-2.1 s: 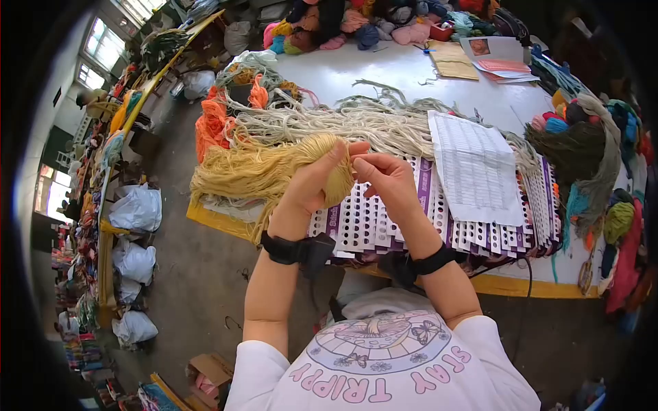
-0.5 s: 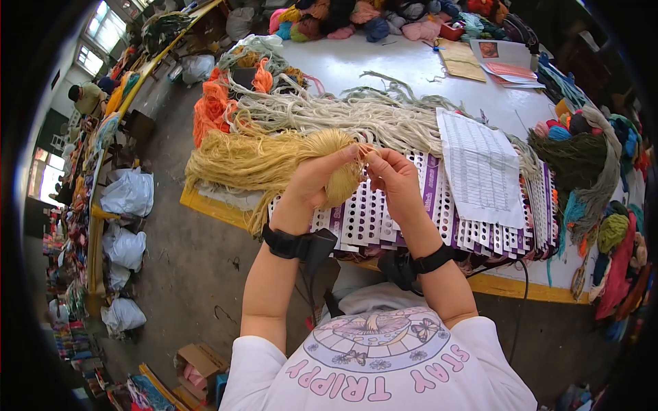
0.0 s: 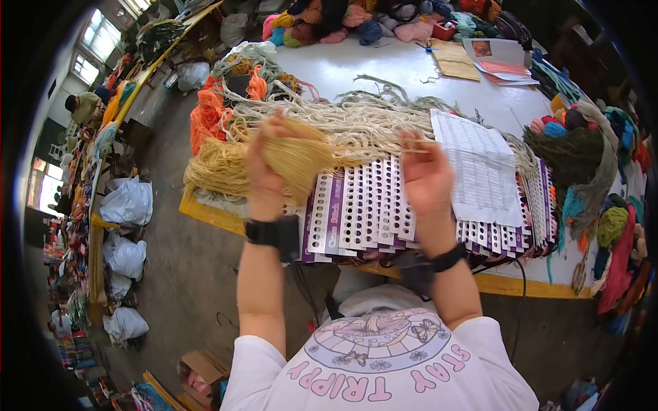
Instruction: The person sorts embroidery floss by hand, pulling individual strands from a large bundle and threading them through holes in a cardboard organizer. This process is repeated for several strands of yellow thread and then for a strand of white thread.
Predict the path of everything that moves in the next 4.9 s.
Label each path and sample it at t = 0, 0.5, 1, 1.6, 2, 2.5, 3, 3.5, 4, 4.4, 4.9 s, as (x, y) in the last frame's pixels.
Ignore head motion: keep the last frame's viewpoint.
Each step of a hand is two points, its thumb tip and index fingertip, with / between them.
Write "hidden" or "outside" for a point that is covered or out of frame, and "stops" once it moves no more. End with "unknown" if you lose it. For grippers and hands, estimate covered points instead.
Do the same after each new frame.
large yellow floss bundle: (269, 161) (277, 163) (278, 163) (282, 164) (284, 161) (287, 160) (253, 156) (274, 169) (267, 171) stops
yellow floss strand: (386, 150) (485, 178) (480, 180) (481, 179) (481, 179) (471, 178) (339, 154) hidden hidden hidden hidden
left hand: (264, 126)/(281, 115) (370, 147)/(374, 152) (371, 159)/(368, 164) (374, 159)/(377, 166) (370, 154)/(372, 160) (382, 159)/(377, 166) (266, 115)/(278, 117) (354, 144)/(377, 152) (341, 143)/(367, 151) (343, 143)/(367, 150) (353, 151)/(365, 150)
right hand: (432, 144)/(419, 135) (423, 135)/(404, 144) (390, 154)/(391, 160) (390, 151)/(393, 151) (386, 159)/(389, 156) (391, 149)/(393, 156) (382, 157)/(384, 153) (368, 165)/(364, 166) (380, 157)/(371, 159) (364, 163)/(360, 162) (371, 157)/(365, 162)

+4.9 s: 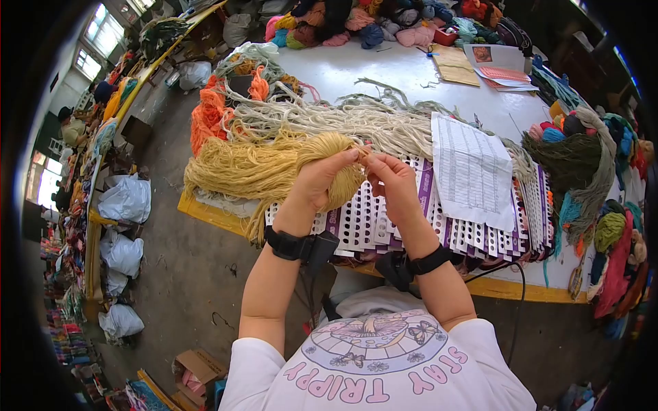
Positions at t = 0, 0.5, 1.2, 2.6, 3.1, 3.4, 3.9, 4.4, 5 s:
large yellow floss bundle: (269, 166) (273, 161) (289, 158) (291, 162) (296, 163) (266, 156) (284, 160) (273, 168) (268, 169)
yellow floss strand: hidden (382, 152) (477, 170) (473, 170) (468, 176) (335, 154) hidden hidden hidden
left hand: (353, 152)/(365, 152) (284, 131)/(306, 116) (400, 153)/(400, 158) (383, 163)/(382, 167) (383, 166)/(376, 169) (235, 112)/(241, 116) (367, 142)/(390, 149) (344, 142)/(369, 152) (346, 142)/(366, 150)
right hand: (371, 159)/(365, 164) (432, 147)/(425, 147) (401, 156)/(393, 156) (395, 166)/(399, 163) (400, 156)/(402, 163) (401, 158)/(404, 157) (379, 160)/(373, 160) (384, 159)/(377, 159) (375, 158)/(367, 162)

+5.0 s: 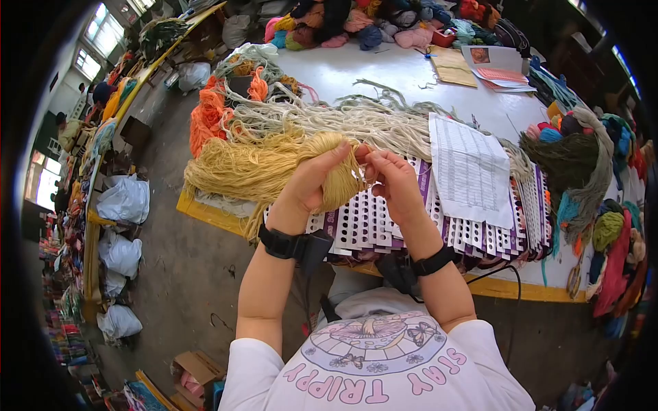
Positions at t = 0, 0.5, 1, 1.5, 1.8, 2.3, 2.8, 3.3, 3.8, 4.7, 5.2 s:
large yellow floss bundle: (267, 167) (269, 166) (270, 164) (257, 147) (284, 139) (295, 159) (294, 160) (295, 158) (304, 156) (291, 162) (275, 175)
yellow floss strand: hidden hidden hidden (442, 157) (555, 188) (485, 173) (482, 170) (481, 169) (477, 171) hidden hidden
left hand: (344, 141)/(365, 149) (344, 142)/(363, 149) (357, 150)/(371, 151) (209, 105)/(227, 90) (343, 105)/(348, 107) (392, 154)/(393, 161) (387, 163)/(389, 168) (389, 158)/(391, 162) (402, 164)/(400, 170) (372, 140)/(393, 147) (353, 151)/(375, 155)
right hand: (373, 157)/(365, 161) (378, 155)/(367, 157) (370, 159)/(365, 160) (541, 170)/(537, 171) (533, 135)/(526, 130) (407, 154)/(408, 154) (407, 154)/(407, 156) (403, 160)/(404, 155) (408, 149)/(408, 160) (385, 162)/(379, 162) (392, 165)/(383, 163)

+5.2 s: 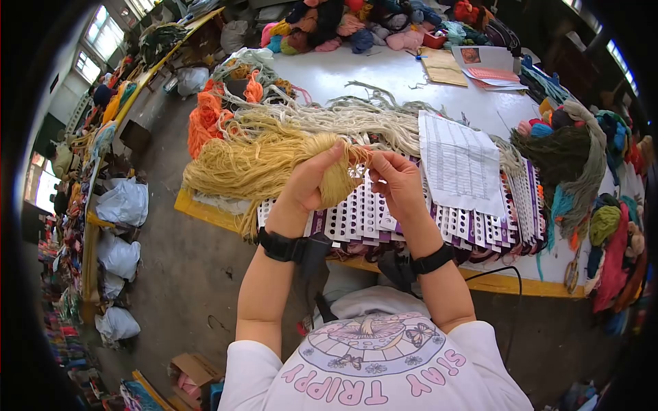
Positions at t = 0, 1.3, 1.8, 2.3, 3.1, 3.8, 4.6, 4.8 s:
large yellow floss bundle: (265, 166) (252, 146) (298, 155) (294, 158) (289, 158) (266, 149) (277, 157) (276, 157)
yellow floss strand: hidden (445, 150) (482, 169) (474, 171) (469, 168) (340, 149) hidden hidden
left hand: (338, 143)/(359, 148) (184, 114)/(194, 100) (404, 149)/(405, 152) (392, 153)/(392, 161) (371, 144)/(378, 146) (248, 112)/(255, 116) (350, 132)/(373, 141) (359, 135)/(379, 143)
right hand: (375, 155)/(367, 154) (566, 178)/(564, 181) (411, 145)/(403, 145) (403, 149)/(404, 154) (401, 156)/(405, 154) (401, 155)/(402, 159) (388, 147)/(380, 149) (378, 152)/(372, 153)

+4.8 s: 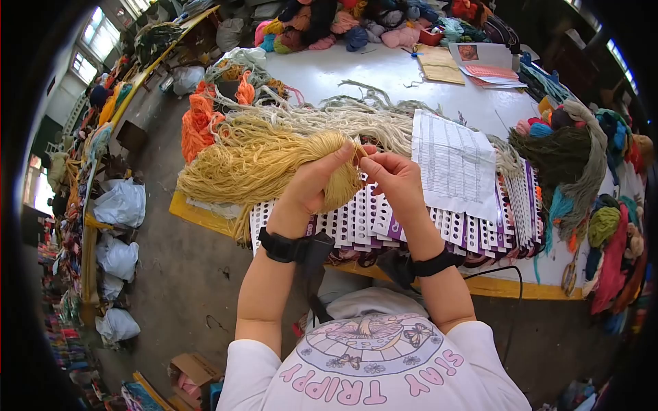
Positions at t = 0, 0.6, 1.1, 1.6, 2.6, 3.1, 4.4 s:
large yellow floss bundle: (262, 166) (263, 167) (265, 168) (266, 166) (289, 160) (290, 160) (295, 162)
left hand: (347, 142)/(369, 149) (354, 147)/(375, 150) (357, 146)/(375, 150) (354, 143)/(372, 150) (401, 155)/(401, 158) (396, 156)/(388, 165) (391, 152)/(395, 157)
right hand: (367, 158)/(362, 160) (373, 164)/(368, 160) (384, 161)/(374, 160) (379, 156)/(369, 158) (400, 154)/(393, 154) (408, 155)/(408, 157) (407, 161)/(408, 160)

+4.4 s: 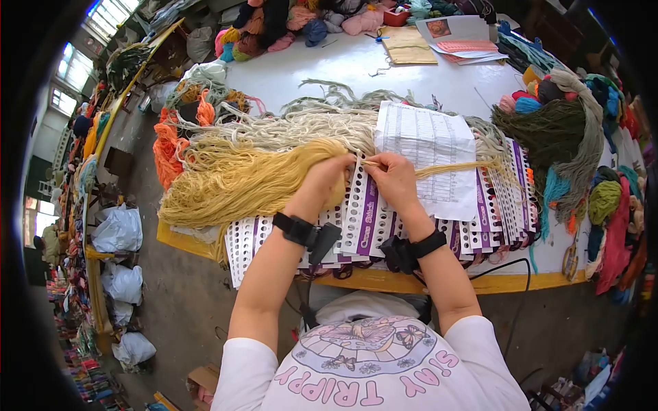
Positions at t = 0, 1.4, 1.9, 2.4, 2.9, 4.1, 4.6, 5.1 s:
large yellow floss bundle: (252, 185) (244, 182) (241, 189) (240, 190) (241, 192) (274, 214) (270, 212) (275, 203)
printed white chart sheet: (429, 158) (428, 162) (430, 67) (421, 99) stops
left hand: (352, 158)/(357, 162) (341, 147)/(351, 155) (327, 161)/(341, 169) (332, 179)/(341, 186) (324, 175)/(334, 182) (371, 160)/(404, 166) (364, 163)/(397, 167) (372, 172)/(392, 165)
right hand: (369, 166)/(371, 164) (461, 160)/(471, 151) (477, 66)/(477, 67) (406, 168)/(414, 151) (434, 133)/(439, 116) (422, 178)/(410, 175) (425, 175)/(414, 178) (395, 183)/(390, 181)

